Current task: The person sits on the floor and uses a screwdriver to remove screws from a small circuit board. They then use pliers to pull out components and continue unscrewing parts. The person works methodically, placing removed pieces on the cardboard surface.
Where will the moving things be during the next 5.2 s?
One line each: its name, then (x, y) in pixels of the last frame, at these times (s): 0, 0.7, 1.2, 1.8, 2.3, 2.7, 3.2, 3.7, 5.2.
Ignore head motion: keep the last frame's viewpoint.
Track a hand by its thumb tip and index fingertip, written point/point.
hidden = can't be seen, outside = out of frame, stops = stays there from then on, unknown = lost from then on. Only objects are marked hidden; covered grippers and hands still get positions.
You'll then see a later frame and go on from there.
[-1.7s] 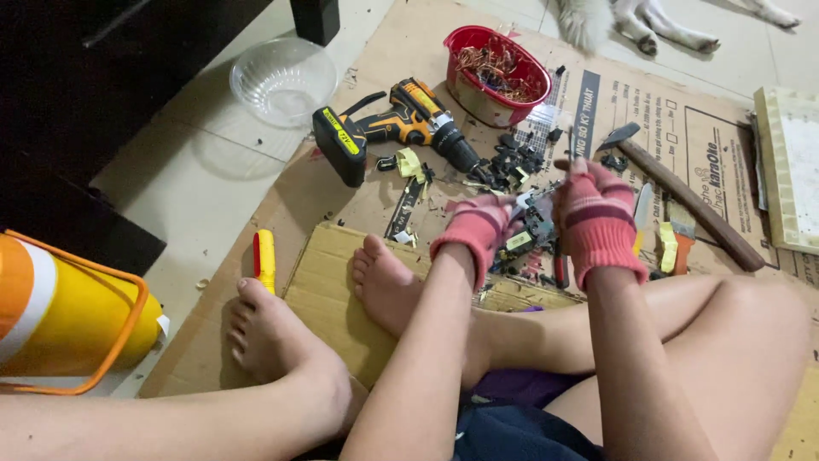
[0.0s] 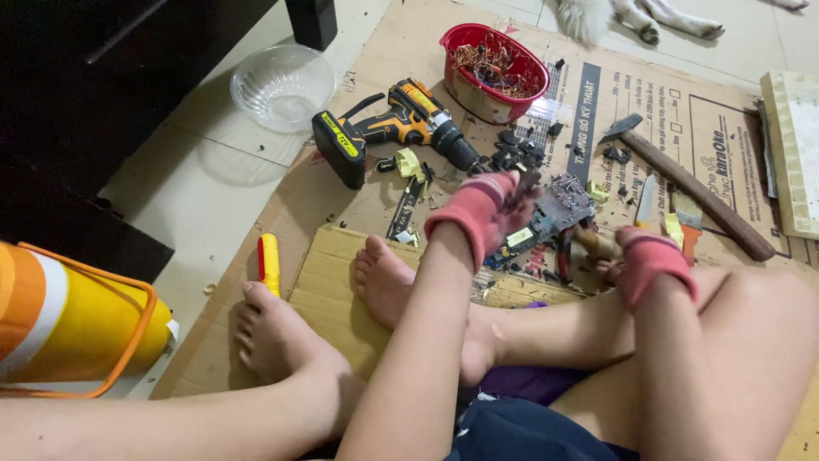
small circuit board: (544, 218) (517, 224) (515, 229) (535, 211) (543, 207) (549, 209) (545, 207) (548, 205) (543, 196)
screwdriver with amber handle: (591, 241) (591, 241) (591, 241) (591, 241) (594, 217) (602, 217) (632, 206) (562, 241) (525, 217)
left hand: (516, 182)/(529, 188) (475, 175)/(469, 184) (464, 170)/(453, 171) (471, 223)/(457, 220) (512, 240)/(476, 210) (525, 251)/(487, 208) (536, 253)/(495, 207) (527, 244)/(493, 203) (523, 220)/(493, 209)
right hand: (612, 253)/(612, 238) (557, 140)/(557, 147) (560, 172)/(551, 174) (615, 229)/(625, 237) (621, 227)/(625, 232) (632, 215)/(635, 217) (659, 208)/(666, 200) (570, 247)/(564, 226) (533, 230)/(533, 232)

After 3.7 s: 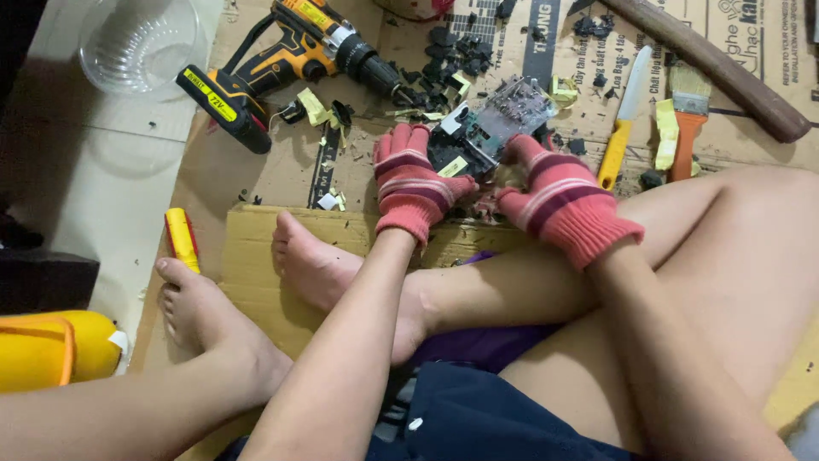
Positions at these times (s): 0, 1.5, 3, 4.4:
screwdriver with amber handle: (514, 173) (471, 146) (535, 163) (520, 167)
left hand: (472, 184)/(429, 137) (454, 161)/(425, 148) (469, 171)/(430, 121) (463, 184)/(437, 139)
right hand: (508, 189)/(505, 159) (471, 169)/(471, 172) (543, 171)/(542, 161) (524, 165)/(520, 169)

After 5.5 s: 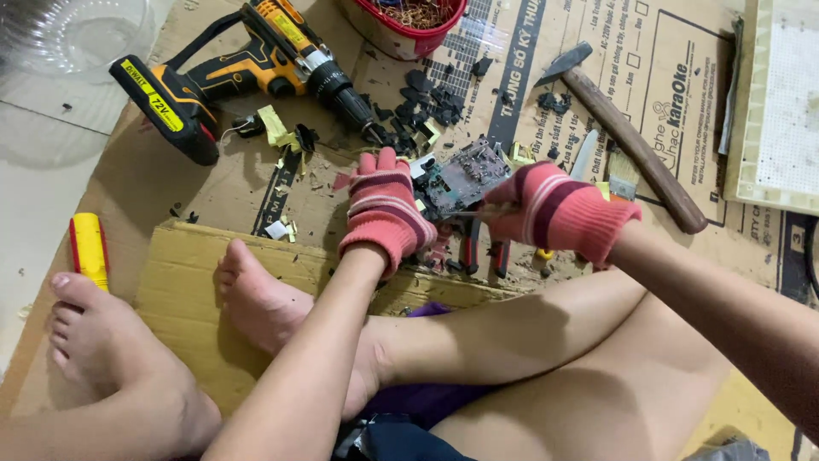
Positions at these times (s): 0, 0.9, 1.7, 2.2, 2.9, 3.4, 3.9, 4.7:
small circuit board: (453, 182) (458, 181) (449, 179) (453, 178) (449, 172) (427, 171) (422, 175) (420, 173)
screwdriver with amber handle: (486, 213) (471, 241) (470, 206) (444, 198) (450, 177) hidden hidden hidden
left hand: (419, 228)/(402, 178) (417, 223)/(404, 167) (422, 221)/(400, 171) (430, 215)/(405, 175) (414, 203)/(403, 170) (434, 217)/(405, 176) stops
right hand: (485, 224)/(482, 210) (468, 259)/(473, 238) (437, 221)/(448, 207) (430, 197)/(438, 192) (423, 172)/(434, 165) (409, 151)/(422, 145) (398, 155)/(415, 147) (402, 173)/(420, 159)

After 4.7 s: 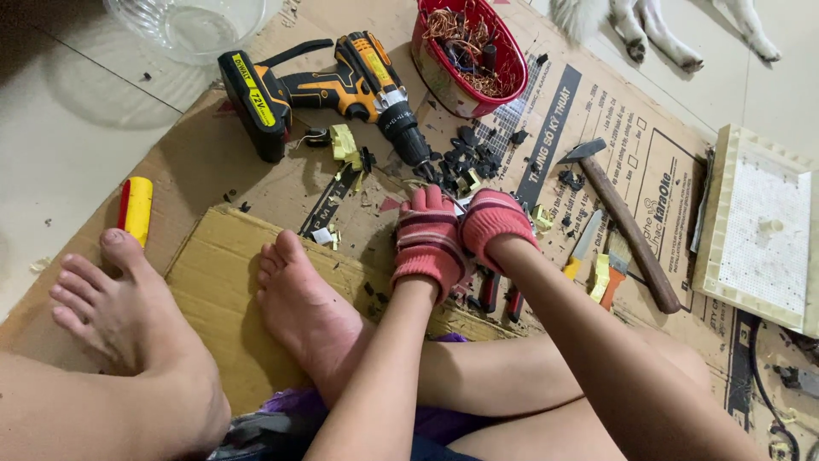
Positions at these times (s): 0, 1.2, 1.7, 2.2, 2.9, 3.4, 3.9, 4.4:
small circuit board: (462, 211) (472, 213) (470, 214) (491, 224) stops
screwdriver with amber handle: hidden hidden hidden (529, 280) (509, 287) (504, 282) (497, 285) (487, 279)
left hand: (463, 253)/(447, 213) (461, 249)/(445, 212) (458, 243)/(444, 208) (449, 262)/(441, 215) (440, 253)/(436, 206) (443, 249)/(438, 203) stops
right hand: (454, 208)/(466, 200) (454, 226)/(470, 214) (455, 231)/(473, 219) (525, 294)/(524, 271) (513, 297)/(512, 282) (504, 297)/(501, 284) (497, 296)/(492, 283) (483, 296)/(484, 280)

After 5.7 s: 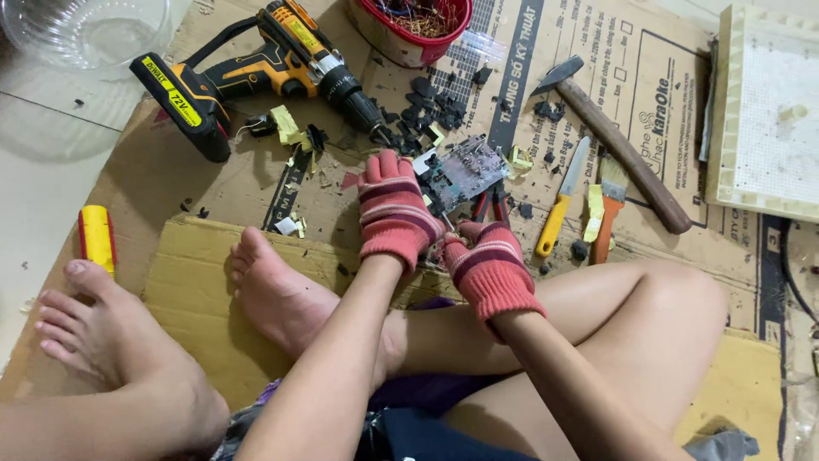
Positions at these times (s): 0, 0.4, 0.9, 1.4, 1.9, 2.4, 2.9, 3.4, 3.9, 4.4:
small circuit board: (456, 175) (455, 176) (454, 174) (461, 173) (457, 171) (458, 170) (458, 175) (480, 196) (500, 203) (517, 212)
screwdriver with amber handle: (456, 236) (465, 231) (484, 238) (470, 238) (453, 246) (456, 247) (445, 233) (459, 238) (487, 247) (540, 294)
left hand: (426, 219)/(406, 172) (431, 223)/(408, 173) (421, 215)/(398, 168) (422, 213)/(398, 168) (418, 209)/(393, 166) (428, 212)/(399, 168) (439, 209)/(406, 169) (428, 226)/(438, 174) (443, 224)/(473, 172) (442, 231)/(490, 171)
right hand: (439, 241)/(450, 231) (466, 240)/(465, 223) (488, 253)/(483, 237) (469, 242)/(467, 231) (453, 247)/(445, 243) (451, 244)/(465, 217) (445, 229)/(430, 208) (474, 251)/(450, 230) (498, 263)/(471, 238) (507, 285)/(475, 256)

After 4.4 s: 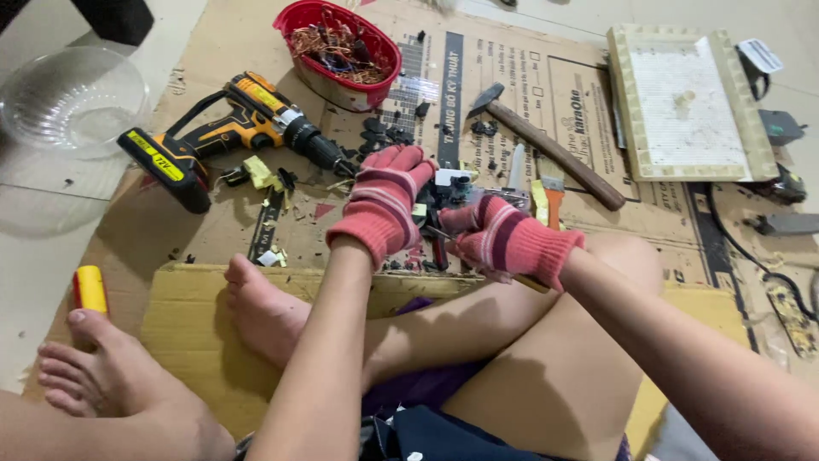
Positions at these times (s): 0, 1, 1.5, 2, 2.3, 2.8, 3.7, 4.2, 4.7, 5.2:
small circuit board: (461, 199) (442, 178) (405, 196) (402, 248) (402, 248) (402, 248) (402, 248) (402, 248) (402, 248) (413, 228)
screwdriver with amber handle: (493, 260) (521, 257) (520, 309) (515, 323) (505, 297) (488, 284) (511, 226) (491, 218) (494, 259) (458, 277)
small black electronic component: hidden hidden (458, 181) (470, 170) (487, 165) (476, 167) (488, 164) hidden hidden hidden
left hand: (405, 230)/(435, 173) (394, 219)/(395, 145) (378, 234)/(360, 183) (468, 143)/(492, 138) (485, 170)/(487, 155) (488, 182)/(481, 178) (498, 162)/(491, 171) (490, 183)/(487, 184) (446, 182)/(439, 185) (382, 195)/(372, 199)
right hand: (463, 256)/(434, 241) (488, 212)/(472, 173) (491, 213)/(468, 205) (494, 212)/(475, 181) (492, 203)/(485, 183) (477, 204)/(477, 189) (493, 155)/(481, 165) (477, 175)/(487, 185) (489, 202)/(477, 209) (446, 255)/(447, 246)

